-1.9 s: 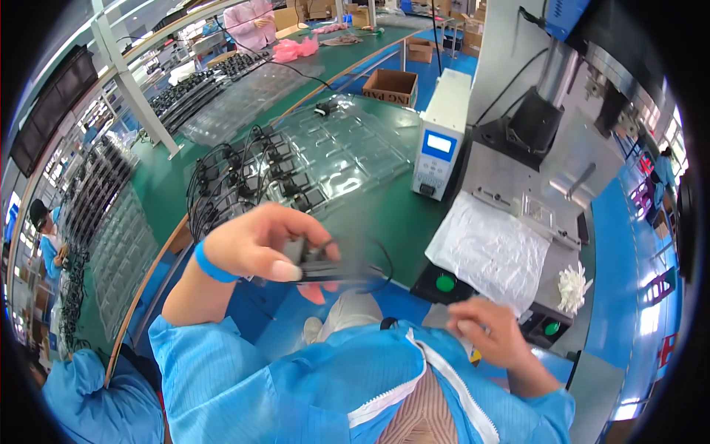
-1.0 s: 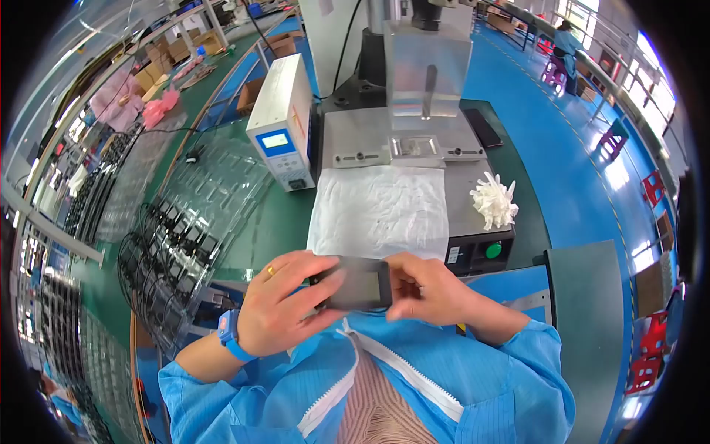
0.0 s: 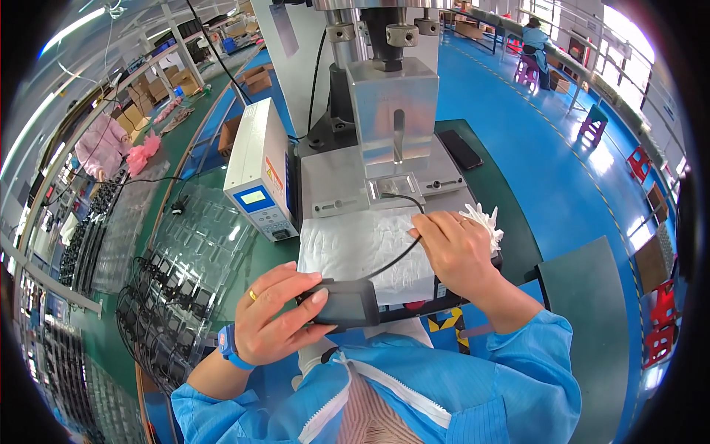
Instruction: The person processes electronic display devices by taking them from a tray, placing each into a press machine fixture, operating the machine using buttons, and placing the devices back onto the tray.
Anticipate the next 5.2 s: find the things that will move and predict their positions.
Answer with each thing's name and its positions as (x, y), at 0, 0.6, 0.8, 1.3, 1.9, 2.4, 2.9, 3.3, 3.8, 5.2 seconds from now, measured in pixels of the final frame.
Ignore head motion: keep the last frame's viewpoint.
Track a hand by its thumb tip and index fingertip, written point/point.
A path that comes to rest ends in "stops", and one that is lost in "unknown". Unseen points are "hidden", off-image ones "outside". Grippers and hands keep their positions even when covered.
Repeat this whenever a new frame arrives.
black display device with cable: (341, 303) (318, 267) (311, 270) (320, 253) (366, 193) (385, 188) (389, 190) (391, 188) (389, 186) hidden
white plastic protective sheet: (366, 258) (366, 258) (366, 258) (366, 258) (366, 258) (366, 258) (366, 258) (369, 261) (360, 265) (398, 176)
left hand: (328, 316)/(326, 293) (310, 288)/(309, 261) (301, 290)/(299, 264) (312, 275)/(309, 249) (359, 203)/(354, 184) (378, 197)/(376, 180) (380, 201)/(381, 183) (380, 197)/(380, 182) (367, 193)/(363, 175) (359, 263)/(361, 250)
right hand: (422, 226)/(420, 219) (390, 221)/(396, 219) (391, 228)/(397, 227) (378, 240)/(380, 237) (417, 247)/(410, 235) (418, 260)/(416, 252) (411, 261)/(412, 239) (414, 231)/(421, 202) (405, 244)/(401, 235) (446, 142)/(447, 145)

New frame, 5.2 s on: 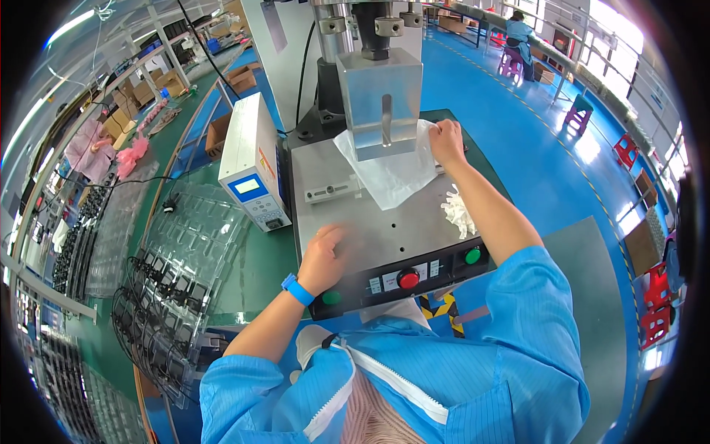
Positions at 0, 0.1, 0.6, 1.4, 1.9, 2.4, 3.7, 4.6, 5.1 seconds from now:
black display device with cable: hidden hidden hidden hidden hidden hidden (383, 169) (360, 231) (310, 330)
white plastic protective sheet: (388, 162) (388, 158) (405, 175) (405, 175) (405, 175) (405, 175) (360, 242) stops
left hand: (354, 245)/(355, 233) (357, 246)/(358, 234) (341, 268)/(340, 246) (339, 296)/(320, 249) (367, 246)/(360, 214) (364, 215)/(365, 206) (347, 308)/(344, 277) (344, 329)/(330, 300) (333, 357)/(323, 308)
right hand: (433, 129)/(434, 131) (431, 132)/(432, 134) (457, 145)/(456, 129) (485, 247)/(501, 207) (479, 245)/(479, 225) (460, 247)/(455, 230) (375, 156)/(378, 148) (368, 242)/(367, 232) (328, 311)/(312, 298)

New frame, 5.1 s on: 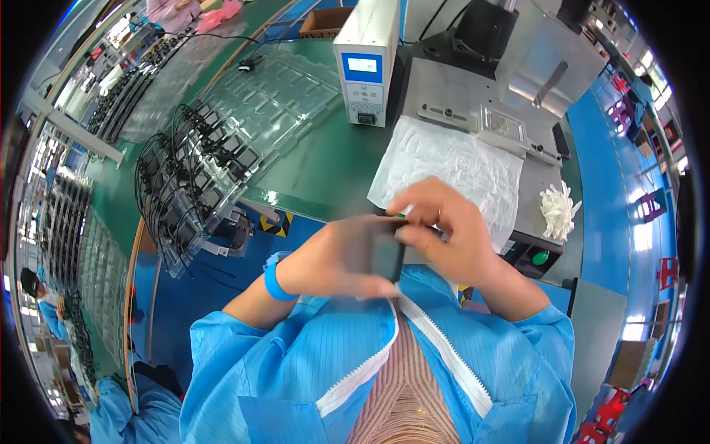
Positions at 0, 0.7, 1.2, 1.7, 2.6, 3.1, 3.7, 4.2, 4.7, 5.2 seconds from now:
black display device with cable: (375, 249) (368, 230) (353, 215) (335, 183) (262, 112) (276, 132) stops
black display device with cable: (251, 63) (251, 63) (251, 63) (251, 63) (251, 63) (251, 63) (252, 68) (242, 56) (203, 54) (462, 260)
small white backing strip: hidden hidden (378, 271) (547, 201) (570, 210) hidden hidden hidden hidden hidden
left hand: (386, 292)/(399, 231) (391, 282)/(377, 193) (366, 237)/(352, 178) (332, 194)/(333, 158) (255, 129)/(262, 99) (262, 94)/(250, 84) (253, 76)/(237, 68) (245, 64)/(229, 57) (186, 78)/(196, 57) (416, 261)/(438, 230)
right hand: (407, 237)/(400, 214) (409, 244)/(406, 239) (401, 285)/(399, 282) (527, 247)/(530, 235) (573, 220)/(574, 232) (511, 221)/(511, 206) (497, 223)/(495, 221) (492, 233)/(497, 226) (493, 216)/(497, 205) (473, 275)/(484, 261)

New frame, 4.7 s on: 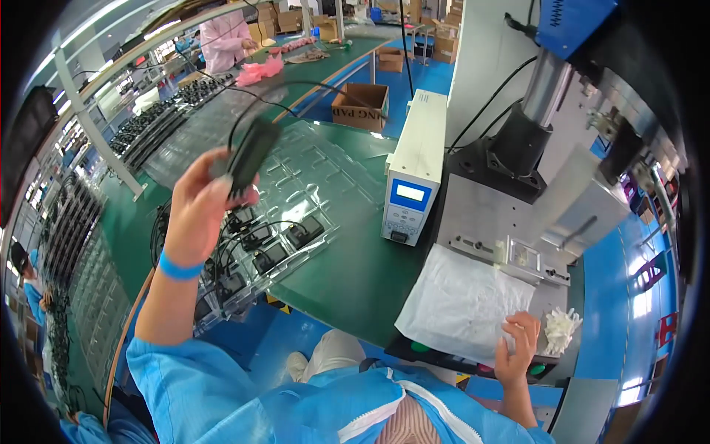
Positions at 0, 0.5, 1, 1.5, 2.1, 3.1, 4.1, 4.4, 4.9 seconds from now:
black display device with cable: (251, 158) (473, 398) (493, 381) (466, 420) (494, 276) (508, 249) hidden hidden hidden
white plastic protective sheet: (466, 304) (466, 304) (466, 304) (466, 304) (466, 304) (466, 304) (535, 270) (531, 275) (531, 275)
left hand: (229, 184)/(239, 152) (437, 402)/(456, 369) (466, 389)/(497, 373) (443, 414)/(468, 408) (474, 288)/(498, 267) (500, 256)/(503, 239) (415, 318)/(426, 288) (407, 339)/(417, 294) (420, 331)/(431, 282)
right hand: (500, 340)/(505, 330) (479, 405)/(490, 396) (507, 390)/(514, 389) (536, 348)/(543, 344) (519, 300)/(524, 291) (513, 319)/(514, 311) (569, 278)/(579, 252) (552, 350)/(585, 322) (541, 360)/(565, 343)

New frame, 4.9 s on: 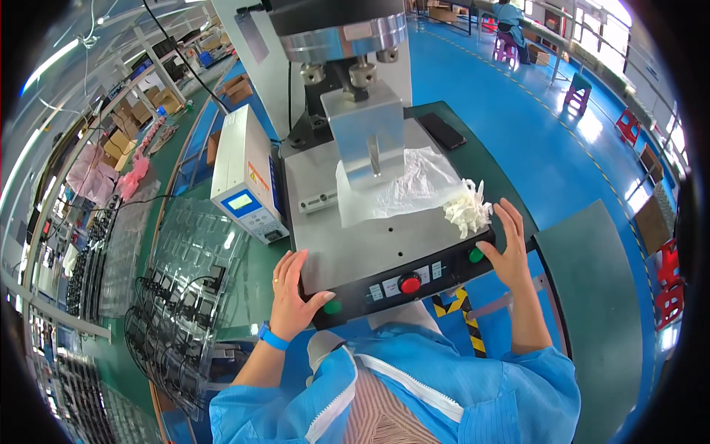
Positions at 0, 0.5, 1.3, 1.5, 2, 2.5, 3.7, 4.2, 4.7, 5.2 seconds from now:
black display device with cable: hidden hidden hidden (374, 173) (372, 177) (378, 173) (394, 171) (319, 372) (292, 330) (286, 340)
white plastic protective sheet: (399, 185) (399, 185) (389, 199) (348, 242) (349, 260) (345, 263) stops
left hand: (332, 295)/(308, 253) (357, 250)/(361, 227) (337, 257)/(340, 245) (313, 300)/(315, 291) (324, 318)/(323, 296) (317, 330)/(314, 313) (304, 319)/(295, 309) (349, 372)/(330, 321) (318, 355)/(305, 314) (325, 364)/(301, 315)
right hand: (482, 245)/(492, 214) (463, 252)/(463, 255) (465, 259)/(463, 261) (461, 247)/(457, 248) (376, 166)/(374, 155) (367, 149)/(370, 138) (399, 168)/(397, 158) (344, 362)/(323, 361) (341, 318)/(331, 316) (350, 311)/(342, 309)

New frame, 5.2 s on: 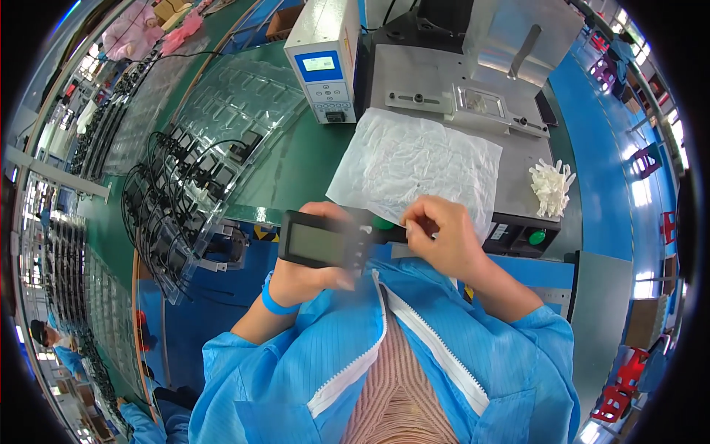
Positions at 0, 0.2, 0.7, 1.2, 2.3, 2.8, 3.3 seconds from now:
black display device with cable: (325, 242) (339, 241) (323, 233) (306, 201) (197, 110) (222, 138) (222, 138)
small white backing strip: hidden hidden (369, 268) (563, 190) (562, 187) hidden hidden
left hand: (367, 289)/(354, 217) (374, 289)/(356, 218) (367, 263)/(334, 201) (322, 229)/(311, 184) (205, 126)/(192, 117) (231, 115)/(218, 109) (351, 280)/(344, 271)
right hand: (407, 232)/(402, 227) (403, 234)/(395, 231) (399, 286)/(395, 283) (553, 219)/(553, 204) (563, 211)/(567, 189) (576, 228)/(575, 216) (392, 279)/(379, 276)

